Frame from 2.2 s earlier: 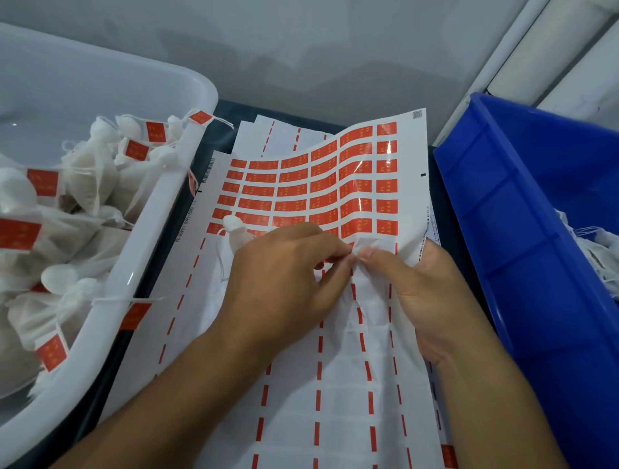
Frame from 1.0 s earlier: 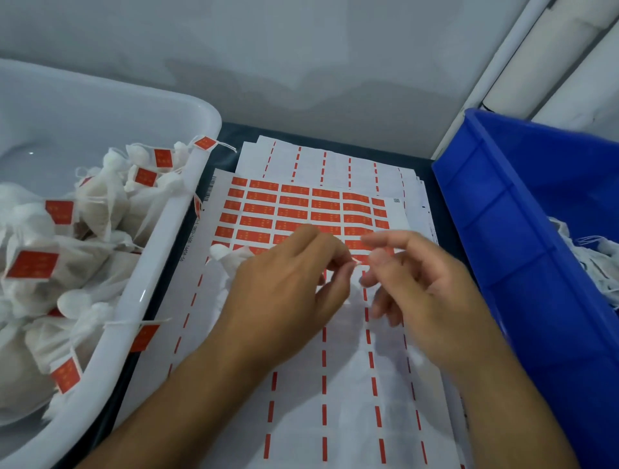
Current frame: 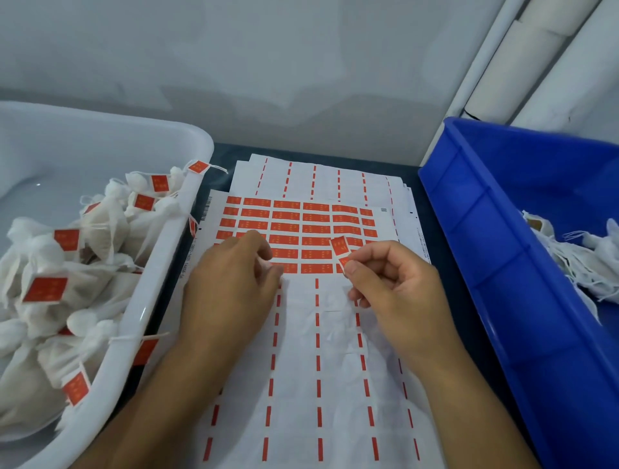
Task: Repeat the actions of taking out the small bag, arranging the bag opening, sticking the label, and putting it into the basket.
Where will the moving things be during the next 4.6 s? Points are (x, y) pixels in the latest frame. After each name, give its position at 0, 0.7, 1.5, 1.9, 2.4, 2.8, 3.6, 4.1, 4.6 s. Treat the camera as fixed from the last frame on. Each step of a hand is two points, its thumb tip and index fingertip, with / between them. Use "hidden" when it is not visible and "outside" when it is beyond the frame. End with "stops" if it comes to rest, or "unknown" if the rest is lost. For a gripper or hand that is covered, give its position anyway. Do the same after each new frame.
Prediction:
small white drawstring bag: hidden (312, 282) (329, 310) (332, 319) (330, 316) (331, 317) (333, 306) (317, 300) (317, 307)
red sticker label: (341, 251) (357, 241) (362, 257) (331, 267) (329, 265) (330, 270) (353, 251) (347, 256) (341, 258)
left hand: (284, 265)/(270, 251) (330, 285)/(334, 257) (336, 276)/(342, 249) (344, 284)/(350, 252) (338, 269)/(346, 247) (345, 278)/(343, 236) (363, 291)/(353, 241) (347, 272)/(343, 254) (340, 264)/(339, 255)
right hand: (347, 262)/(351, 260) (366, 251)/(368, 247) (370, 251)/(360, 245) (348, 262)/(358, 246) (345, 262)/(357, 247) (343, 268)/(341, 260) (374, 243)/(361, 244) (361, 246)/(352, 249) (353, 251)/(352, 240)

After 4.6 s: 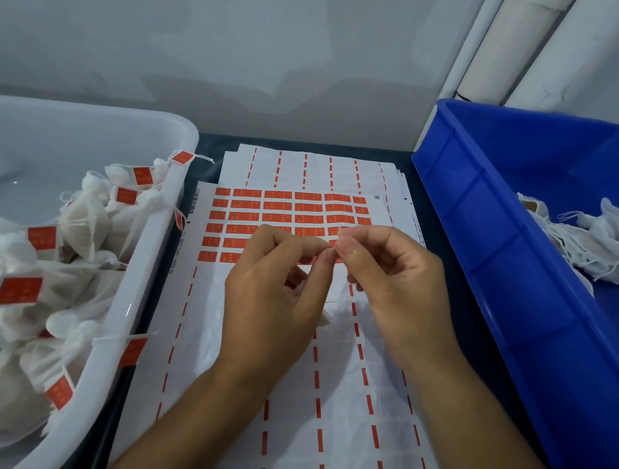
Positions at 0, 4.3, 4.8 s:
small white drawstring bag: (309, 298) (103, 259) (103, 259)
red sticker label: (334, 247) (150, 206) (150, 206)
left hand: (333, 253)/(332, 243) (306, 278)/(285, 237) (314, 257)/(299, 229)

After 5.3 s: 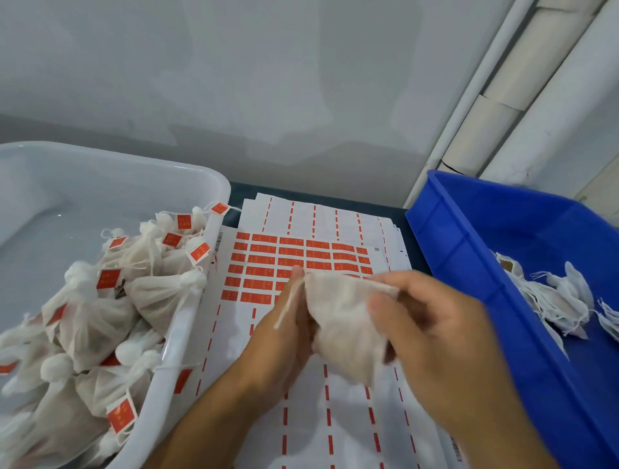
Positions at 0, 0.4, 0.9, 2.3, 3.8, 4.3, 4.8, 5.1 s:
small white drawstring bag: (346, 324) (324, 308) (350, 345) (323, 294) (331, 315) (344, 334) (341, 348) (341, 346)
left hand: (309, 276)/(338, 276) (322, 284)/(329, 290) (347, 305)/(352, 321) (313, 283)/(351, 294) (365, 334)/(353, 344) (343, 339)/(348, 348) (325, 336)/(329, 358) (341, 305)/(361, 342)
right hand: (363, 279)/(357, 282) (337, 290)/(339, 271) (357, 289)/(350, 291) (338, 322)/(335, 313) (345, 310)/(349, 261) (355, 307)/(343, 274) (349, 324)/(347, 323) (347, 336)/(341, 325)

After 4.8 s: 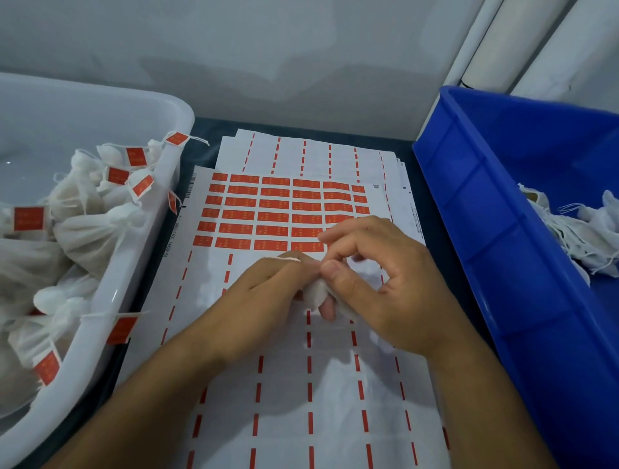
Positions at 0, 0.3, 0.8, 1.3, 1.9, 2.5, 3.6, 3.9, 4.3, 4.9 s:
small white drawstring bag: (321, 294) (313, 292) (324, 279) (346, 258) (336, 265) (338, 267) (339, 278) (334, 282) (333, 281) (325, 297)
left hand: (309, 283)/(311, 305) (313, 243)/(340, 286) (306, 228)/(325, 258) (332, 262)/(351, 266) (326, 257)/(334, 256) (316, 244)/(331, 254) (325, 267)/(317, 250) (307, 255)/(309, 275) (285, 254)/(283, 266) (267, 245)/(269, 252)
right hand: (325, 266)/(324, 266) (321, 279)/(313, 268) (321, 290)/(307, 255) (338, 252)/(331, 248) (333, 240)/(325, 241) (340, 235)/(311, 236) (328, 245)/(319, 257) (320, 253)/(323, 264) (311, 272)/(313, 216) (287, 287)/(287, 262)

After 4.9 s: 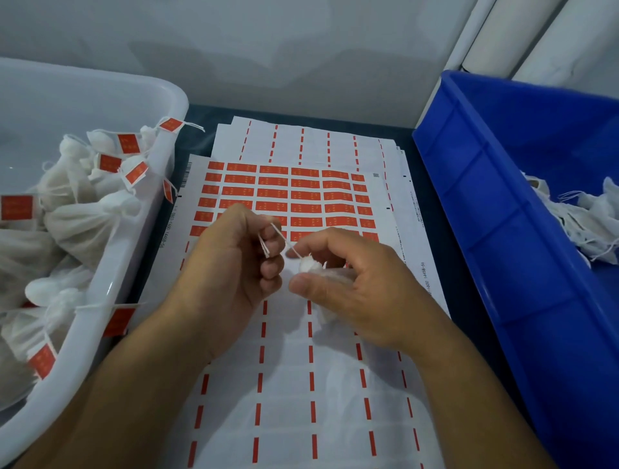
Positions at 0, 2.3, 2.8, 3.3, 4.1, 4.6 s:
white sheet of red stickers: (294, 300) hidden hidden (331, 242) (330, 237) (328, 232)
small white drawstring bag: (327, 286) hidden hidden hidden (274, 225) (271, 235)

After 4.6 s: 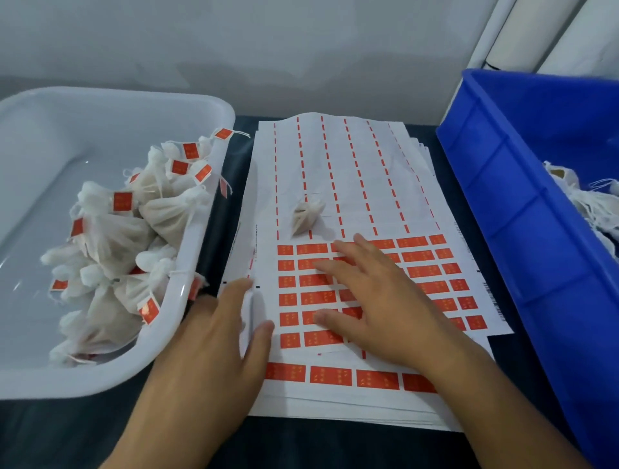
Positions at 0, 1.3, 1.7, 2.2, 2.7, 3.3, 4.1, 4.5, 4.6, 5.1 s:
white sheet of red stickers: (356, 224) (357, 225) (356, 226) (356, 228) (353, 226) (353, 230) (347, 232) (345, 232) stops
red sticker label: hidden (301, 325) (302, 330) (304, 329) (302, 330) (312, 340) (307, 339) (312, 329) (316, 323) (329, 286)
left hand: (278, 322)/(256, 275) (289, 335)/(263, 266) (295, 334)/(264, 268) (294, 341)/(274, 273) (292, 338)/(275, 278) (302, 346)/(292, 289) (296, 343)/(287, 295) (292, 349)/(289, 299) (287, 347)/(294, 313) (293, 367)/(280, 315)
right hand: (310, 311)/(319, 248) (296, 342)/(300, 327) (295, 337)/(297, 331) (306, 332)/(305, 340) (306, 337)/(306, 338) (310, 331)/(314, 346) (310, 340)/(312, 352) (322, 319)/(322, 331) (325, 311)/(322, 322) (354, 294)/(349, 306)

